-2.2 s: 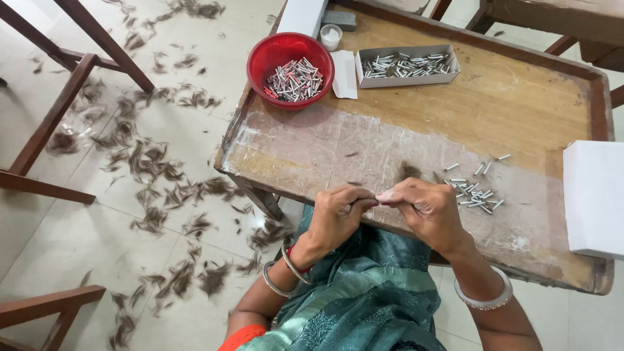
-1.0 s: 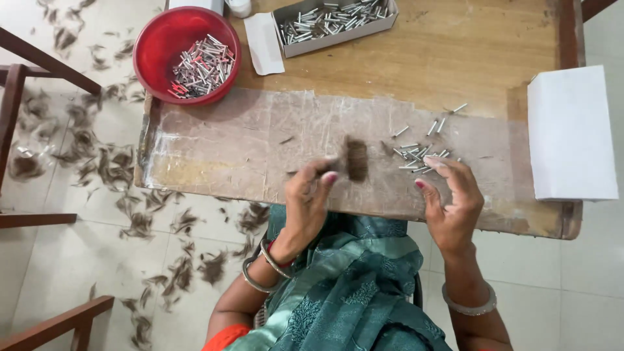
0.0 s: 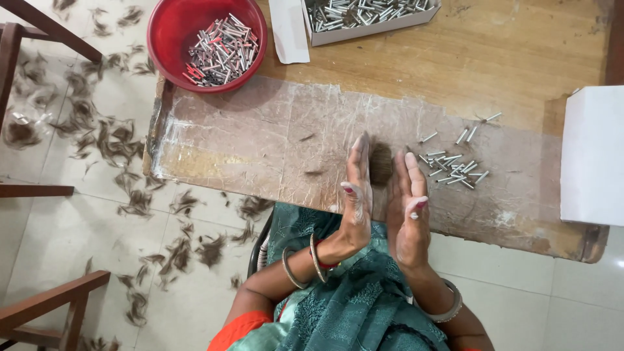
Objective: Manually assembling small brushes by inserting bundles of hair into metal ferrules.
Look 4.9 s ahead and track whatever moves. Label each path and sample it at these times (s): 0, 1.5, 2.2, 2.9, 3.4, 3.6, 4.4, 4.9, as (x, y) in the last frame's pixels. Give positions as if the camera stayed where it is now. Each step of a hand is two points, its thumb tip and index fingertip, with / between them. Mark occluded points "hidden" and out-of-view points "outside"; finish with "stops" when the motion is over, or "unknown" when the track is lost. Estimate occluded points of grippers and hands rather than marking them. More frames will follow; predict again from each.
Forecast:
brown hair bundle: (380, 163) (385, 147) stops
small tuft of hair: hidden (371, 176) (388, 194) (373, 178) (388, 187) (391, 184) (436, 184) (434, 188)
left hand: (346, 187)/(358, 139) (364, 181)/(366, 169) (373, 208)/(380, 197) (353, 182)/(354, 182) (382, 183)/(384, 188) (385, 182)/(389, 186) (292, 81)/(295, 76) (216, 38)/(220, 20)
right hand: (427, 201)/(411, 155) (377, 180)/(380, 173) (394, 203)/(392, 201) (385, 172)/(384, 163) (384, 197)/(390, 183) (393, 187)/(397, 181) (437, 173)/(440, 175) (437, 177)/(439, 177)

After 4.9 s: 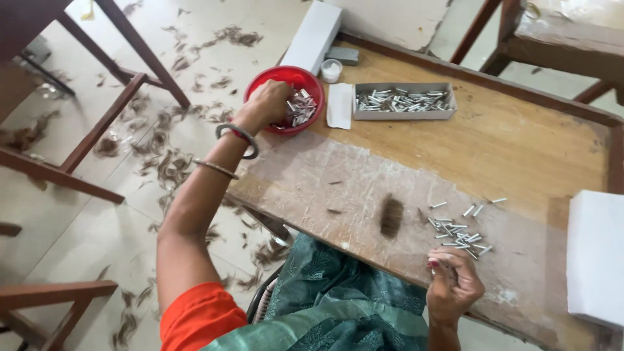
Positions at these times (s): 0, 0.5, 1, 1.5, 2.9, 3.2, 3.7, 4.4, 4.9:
small tuft of hair: (433, 265) (428, 262) (430, 265) (437, 268) (398, 264) (402, 261) (405, 256) (403, 247) (409, 255)
silver metal ferrule: hidden hidden hidden hidden (409, 265) (403, 261) (405, 256) (400, 245) (408, 252)
left hand: (284, 114)/(291, 104) (274, 98)/(281, 96) (332, 185)/(335, 180) (317, 201)/(327, 191) (397, 265)/(409, 268) (398, 263)/(407, 264) (396, 254)/(403, 259) (394, 243)/(396, 247) (404, 255)/(408, 256)
right hand: (436, 256)/(438, 256) (424, 252)/(425, 253) (430, 254)/(434, 257) (437, 258)/(439, 259) (406, 264)/(403, 259) (405, 268)/(404, 264) (404, 267)/(404, 261) (402, 256)/(415, 244) (406, 256)/(409, 255)

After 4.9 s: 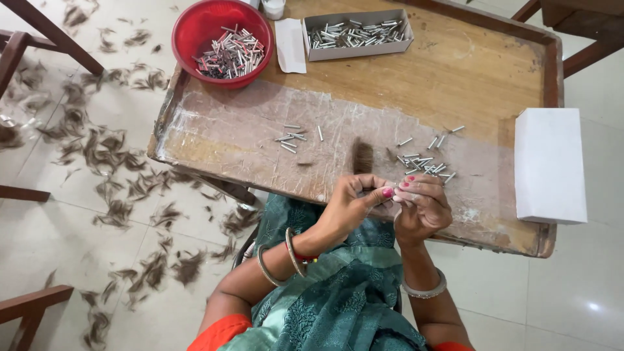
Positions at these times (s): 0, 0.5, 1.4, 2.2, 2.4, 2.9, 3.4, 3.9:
small tuft of hair: (395, 191) (395, 199) (387, 203) (370, 192) (370, 187) (360, 183) (364, 186) (365, 180)
silver metal ferrule: (393, 189) (398, 201) (391, 205) (374, 191) (373, 185) (366, 181) (369, 184) (372, 174)
left hand: (389, 192)/(393, 193) (380, 198)/(390, 194) (374, 203)/(382, 200) (365, 190)/(364, 189) (366, 188)/(360, 185) (356, 181)/(347, 178) (360, 185)/(350, 181) (360, 179)/(352, 175)
right hand: (393, 193)/(396, 191) (406, 202)/(405, 203) (400, 202)/(398, 205) (379, 194)/(375, 188) (380, 190)/(373, 182) (392, 192)/(381, 166) (392, 194)/(375, 185) (381, 194)/(374, 153)

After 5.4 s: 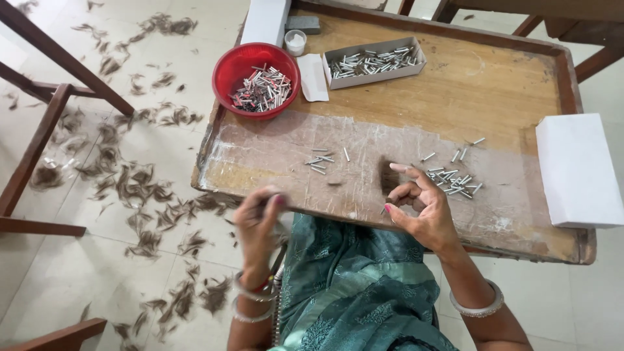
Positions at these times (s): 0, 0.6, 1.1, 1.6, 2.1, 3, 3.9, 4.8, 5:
small tuft of hair: (392, 204) (401, 203) (378, 219) (380, 220) (382, 221) (393, 235) hidden hidden hidden
silver metal ferrule: (385, 210) (391, 208) (388, 217) (386, 218) (389, 220) (398, 234) hidden hidden hidden
left hand: (278, 196)/(280, 194) (253, 219)/(252, 216) (379, 221)/(382, 214) (373, 221)/(379, 215) (379, 222)/(382, 217) (386, 234)/(391, 234) (349, 187)/(354, 156) (326, 183)/(335, 153) (327, 183)/(337, 153)
right hand: (386, 208)/(393, 168) (397, 208)/(415, 175) (405, 222)/(417, 192) (403, 215)/(394, 214) (403, 219)/(396, 215) (403, 234)/(402, 227) (414, 191)/(414, 163) (382, 193)/(385, 185) (381, 193)/(385, 187)

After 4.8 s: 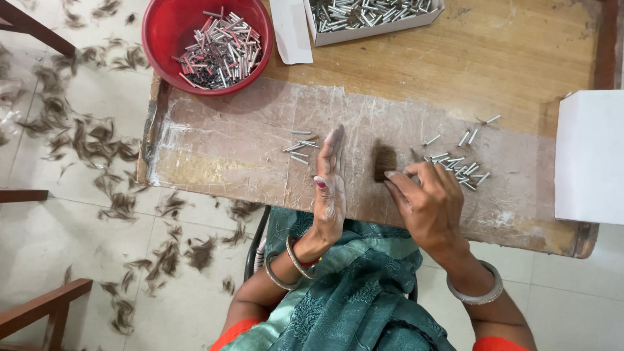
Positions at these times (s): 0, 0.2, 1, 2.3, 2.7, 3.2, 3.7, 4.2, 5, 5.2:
small tuft of hair: hidden (383, 177) (376, 182) (379, 209) (383, 191) (400, 211) (440, 197) (416, 197) (408, 202) (424, 204)
silver metal ferrule: (333, 138) (333, 138) (333, 138) (333, 138) (333, 138) (333, 138) (370, 165) (421, 202) (410, 206) (419, 203)
left hand: (319, 182)/(332, 132) (320, 183)/(334, 133) (370, 187)/(374, 174) (372, 203)/(378, 205) (374, 196)/(374, 199) (391, 203)/(398, 205) (329, 136)/(325, 135) (402, 220)/(423, 209) (408, 203)/(408, 209) (415, 200)/(419, 199)
right hand: (387, 184)/(391, 174) (386, 182)/(391, 175) (384, 190)/(387, 185) (387, 215)/(384, 206) (399, 204)/(409, 191) (409, 206)/(407, 211) (443, 193)/(440, 192) (427, 199)/(419, 199) (413, 209)/(410, 209) (427, 209)/(417, 200)

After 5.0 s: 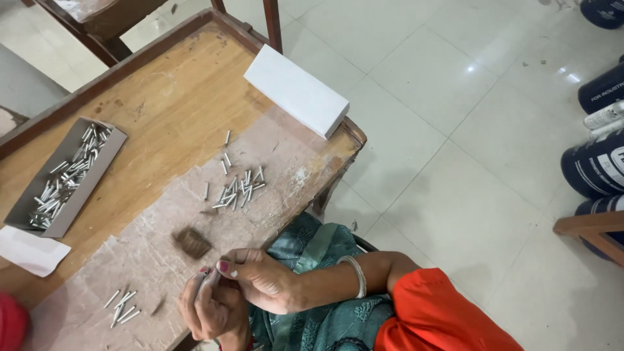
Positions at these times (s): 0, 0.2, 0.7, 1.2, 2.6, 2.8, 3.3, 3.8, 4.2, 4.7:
small tuft of hair: (215, 266) (216, 261) (197, 275) (201, 276) (199, 291) (194, 295) (184, 280) (179, 285) (176, 305) (181, 299)
silver metal ferrule: (210, 273) (212, 265) (202, 266) (210, 265) (212, 278) (206, 281) (191, 268) (187, 269) (186, 289) (190, 284)
left hand: (206, 274)/(211, 277) (206, 268)/(204, 266) (197, 275)/(202, 272) (195, 286)/(192, 278) (192, 297)/(192, 294) (185, 301)/(182, 299) (185, 281)/(181, 282) (176, 289)/(171, 295) (176, 302)/(173, 306) (186, 292)/(178, 296)
right hand: (224, 266)/(224, 268) (222, 261)/(215, 261) (199, 280)/(190, 275) (200, 273)/(207, 268) (204, 282)/(205, 278) (200, 282)/(200, 281) (189, 279)/(183, 276) (178, 294)/(144, 289) (195, 284)/(169, 303) (201, 288)/(176, 300)

